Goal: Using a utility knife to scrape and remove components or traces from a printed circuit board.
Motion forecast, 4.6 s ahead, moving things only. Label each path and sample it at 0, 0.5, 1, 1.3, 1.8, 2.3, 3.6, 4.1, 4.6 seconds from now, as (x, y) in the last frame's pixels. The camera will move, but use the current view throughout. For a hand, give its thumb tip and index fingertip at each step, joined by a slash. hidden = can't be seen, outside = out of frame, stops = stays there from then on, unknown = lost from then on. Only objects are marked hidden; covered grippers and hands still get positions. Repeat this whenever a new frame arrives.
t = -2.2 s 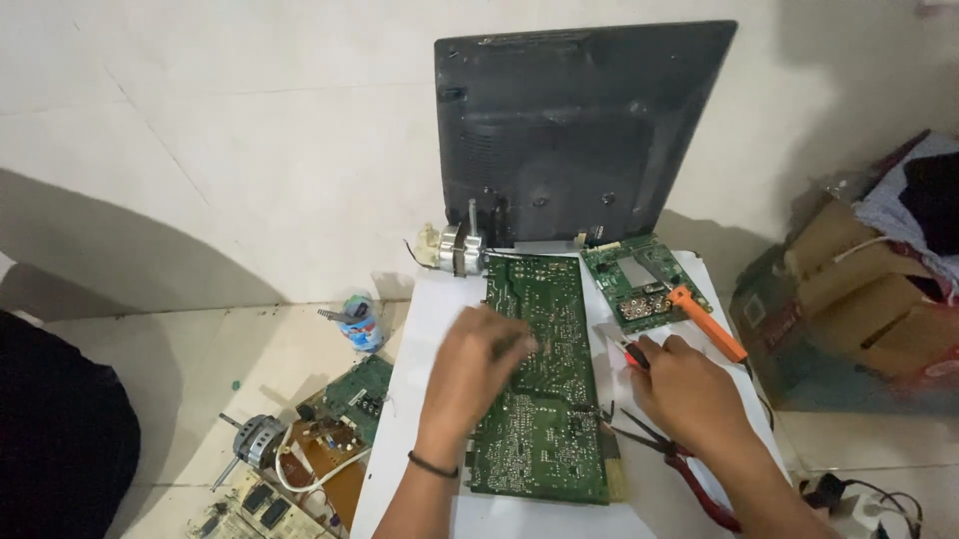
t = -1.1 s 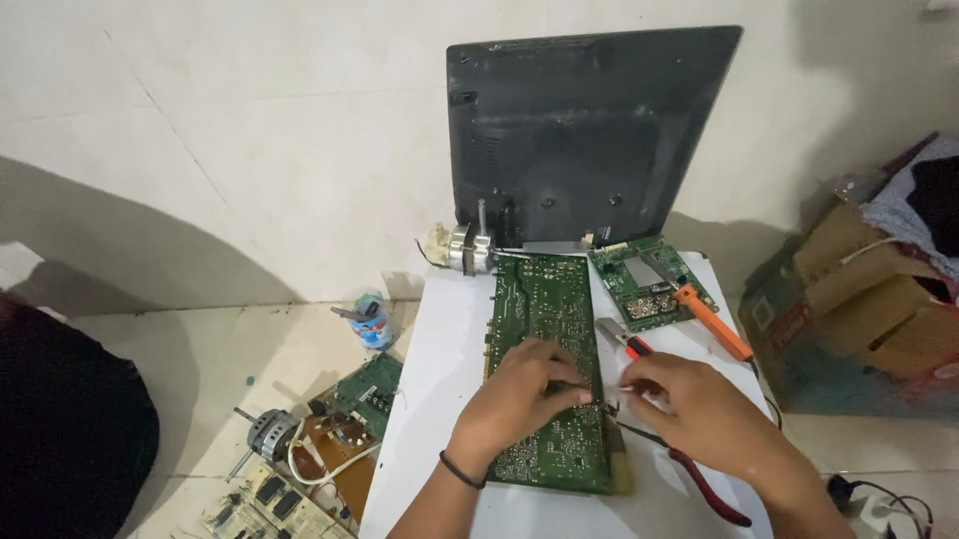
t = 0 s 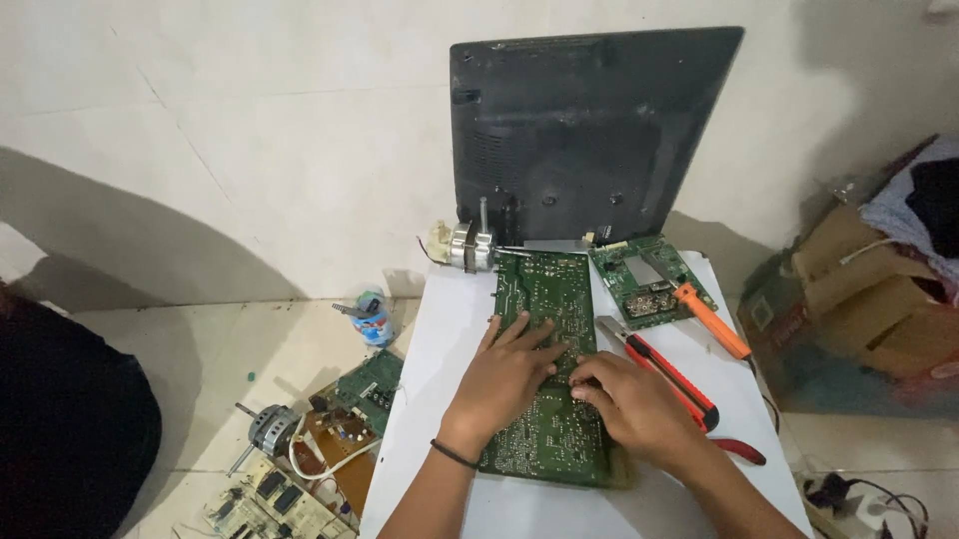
red-handled needle-nose pliers: (725, 446) (676, 442) (688, 455) (681, 459) (637, 449) (628, 443) (600, 400) (629, 430) (631, 442)
long green circuit board: (557, 374) (562, 382) (554, 359) (555, 361) (554, 338) (554, 332) (546, 334) (553, 335) (554, 335)
left hand: (547, 371)/(564, 347) (572, 371)/(579, 358) (582, 400)/(583, 379) (579, 393)/(581, 384) (577, 391)/(579, 383) (573, 392)/(574, 382) (577, 445)/(573, 373) (569, 396)/(574, 381) (567, 389)/(576, 385)
right hand: (581, 392)/(579, 385) (685, 485)/(689, 432) (698, 492)/(716, 463) (687, 502)/(695, 471) (638, 473)/(660, 470) (633, 469)/(653, 464) (603, 386)/(642, 396) (637, 457)/(654, 439) (637, 461)/(655, 449)

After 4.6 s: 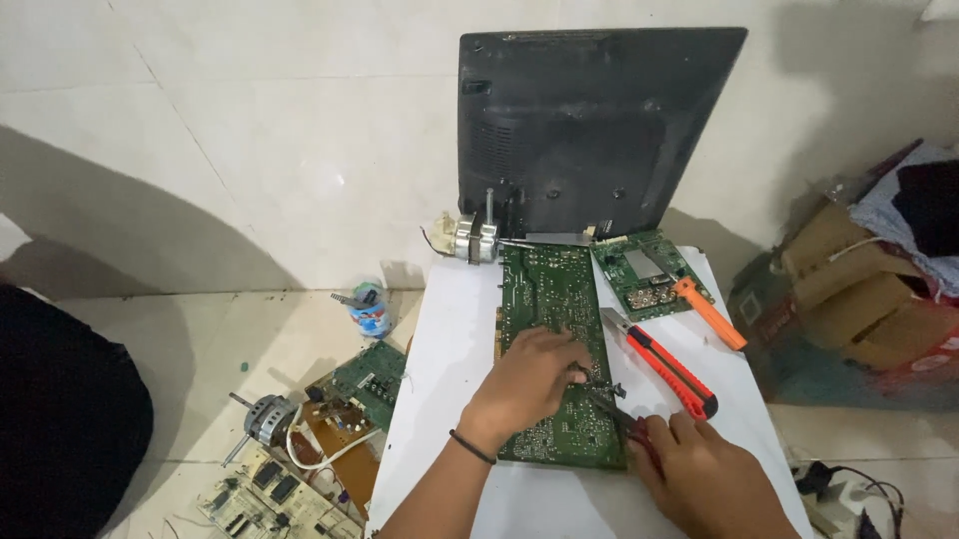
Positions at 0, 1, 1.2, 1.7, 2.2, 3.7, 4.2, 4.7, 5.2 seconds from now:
red-handled needle-nose pliers: (634, 428) (644, 432) (640, 427) (630, 418) (630, 402) (619, 333) (620, 333) (669, 362) (671, 431)
long green circuit board: (559, 323) (557, 325) (558, 324) (556, 322) (556, 324) (555, 352) (555, 352) (562, 355) (564, 382)
left hand: (574, 376)/(582, 372) (580, 374)/(588, 370) (577, 374)/(586, 369) (570, 374)/(581, 371) (575, 380)/(582, 373) (354, 358)/(357, 362) (367, 269)/(366, 267) (579, 375)/(589, 355) (579, 374)/(600, 363)
right hand: (640, 447)/(657, 435) (647, 413)/(655, 463) (638, 444)/(647, 453) (636, 439)/(652, 452) (670, 418)/(665, 405) (614, 347)/(624, 330) (615, 346)/(624, 334) (661, 379)/(666, 366) (661, 440)/(679, 441)

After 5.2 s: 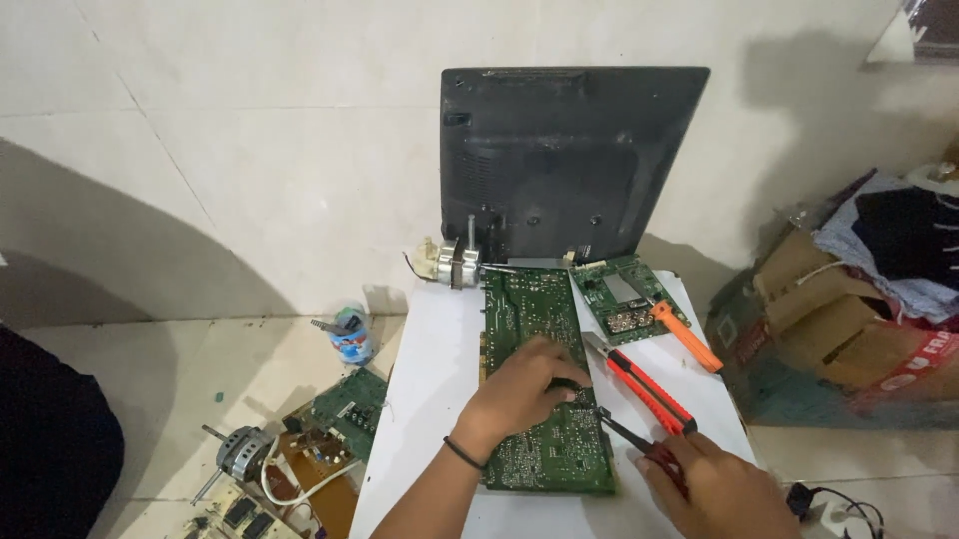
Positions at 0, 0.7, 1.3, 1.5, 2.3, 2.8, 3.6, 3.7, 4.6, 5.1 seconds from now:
red-handled needle-nose pliers: (656, 454) (651, 448) (638, 458) (640, 451) (639, 424) (613, 361) (573, 351) (573, 353) (586, 361) (563, 370)
long green circuit board: (548, 407) (546, 410) (545, 412) (543, 415) (520, 380) (520, 380) (520, 380) (520, 380) (545, 359) (543, 360)
left hand: (564, 398)/(585, 387) (571, 398)/(588, 388) (566, 401)/(587, 388) (566, 403)/(588, 386) (583, 383)/(595, 347) (516, 314)/(514, 306) (353, 394)/(349, 395) (346, 338)/(350, 352) (491, 319)/(484, 302) (492, 320)/(488, 317)
right hand: (647, 463)/(665, 464) (642, 464)/(655, 451) (629, 468)/(653, 465) (638, 461)/(661, 463) (644, 427)/(652, 468) (626, 339)/(602, 374) (568, 364)/(571, 353) (568, 366)/(574, 359) (576, 375)/(576, 351) (555, 378)/(555, 349)

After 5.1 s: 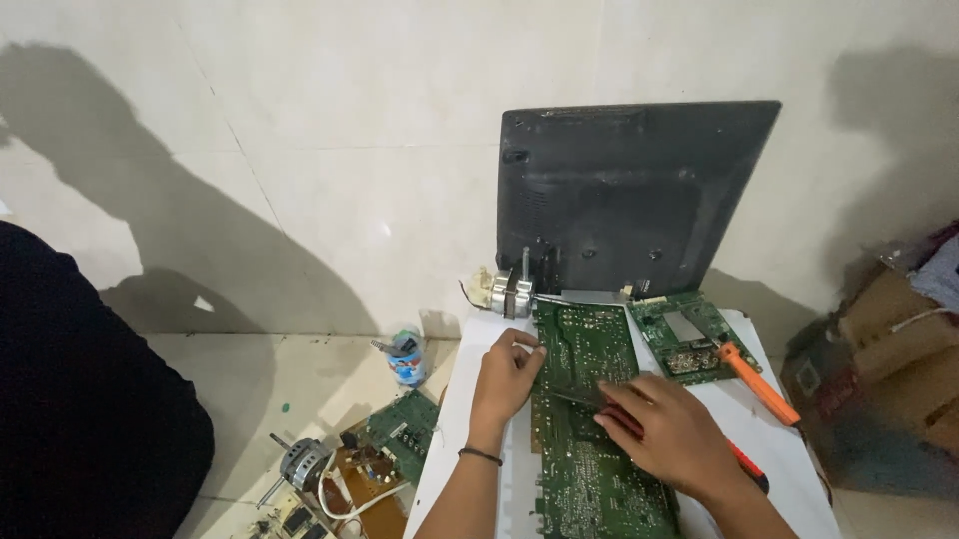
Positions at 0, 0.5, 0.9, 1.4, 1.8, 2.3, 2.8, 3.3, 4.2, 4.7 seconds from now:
red-handled needle-nose pliers: (613, 412) (633, 395) (633, 399) (624, 393) (634, 389) (628, 387) (625, 388) (633, 382) (640, 386) (639, 388)
long green circuit board: (592, 419) (587, 424) (591, 426) (591, 423) (595, 427) (592, 427) (602, 426) (601, 427) (612, 426) (609, 426)
right hand: (605, 420)/(605, 388) (627, 404)/(630, 373) (628, 404)/(629, 376) (623, 405)/(625, 376) (626, 392)/(633, 362) (619, 391)/(628, 368) (618, 393)/(624, 372) (627, 393)/(631, 371) (635, 395)/(641, 386) (634, 396)/(643, 390)

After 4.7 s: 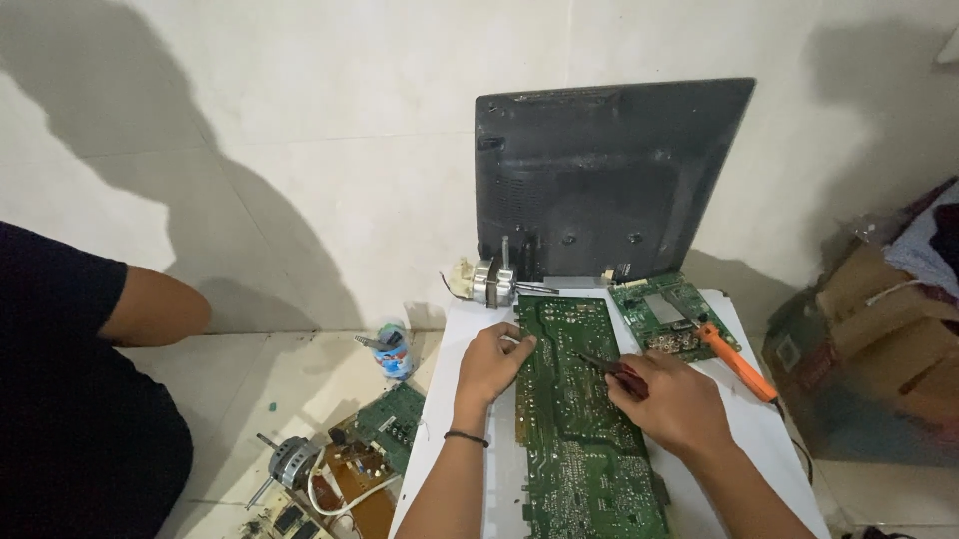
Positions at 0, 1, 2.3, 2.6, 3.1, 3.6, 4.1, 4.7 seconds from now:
red-handled needle-nose pliers: (622, 374) (653, 362) (638, 375) stops
right hand: (617, 383)/(626, 376) (645, 371)/(659, 357) (634, 384)/(652, 383) (632, 385)/(657, 397) (633, 382)/(648, 374) (628, 385)/(649, 399) (625, 383)/(642, 389) (630, 382)/(656, 397)

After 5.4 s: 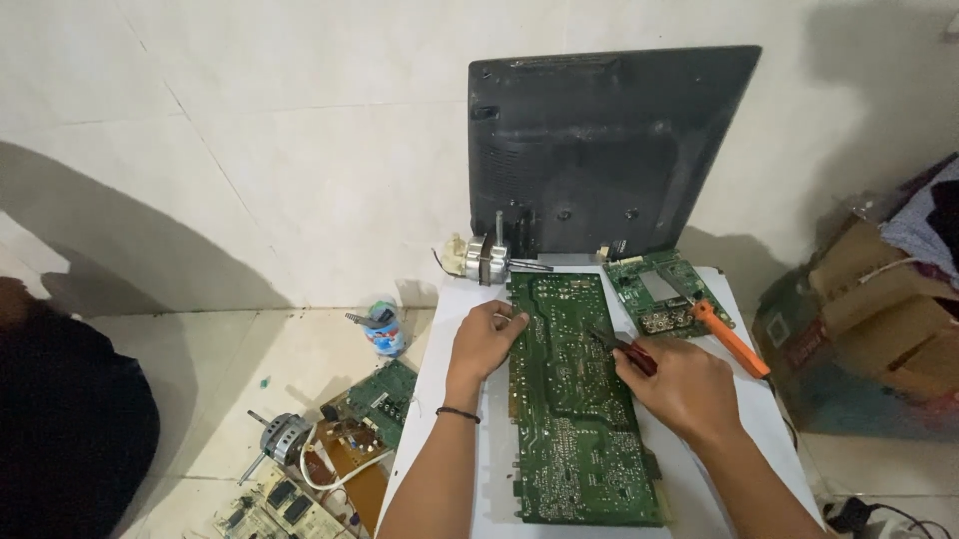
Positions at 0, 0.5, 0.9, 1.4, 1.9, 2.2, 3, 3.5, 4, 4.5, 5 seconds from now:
red-handled needle-nose pliers: (631, 352) (643, 343) (624, 360) (606, 408) (599, 422) (597, 419) (587, 430) (599, 437) (608, 444) (593, 440) (568, 415)
right hand: (624, 361)/(644, 359) (624, 346)/(644, 334) (612, 364)/(625, 347) (601, 426)/(596, 396) (596, 435)/(598, 416) (595, 432)/(606, 424) (592, 439)/(622, 436) (594, 451)/(624, 455) (599, 453)/(620, 439) (593, 442)/(609, 425) (590, 404)/(596, 412)

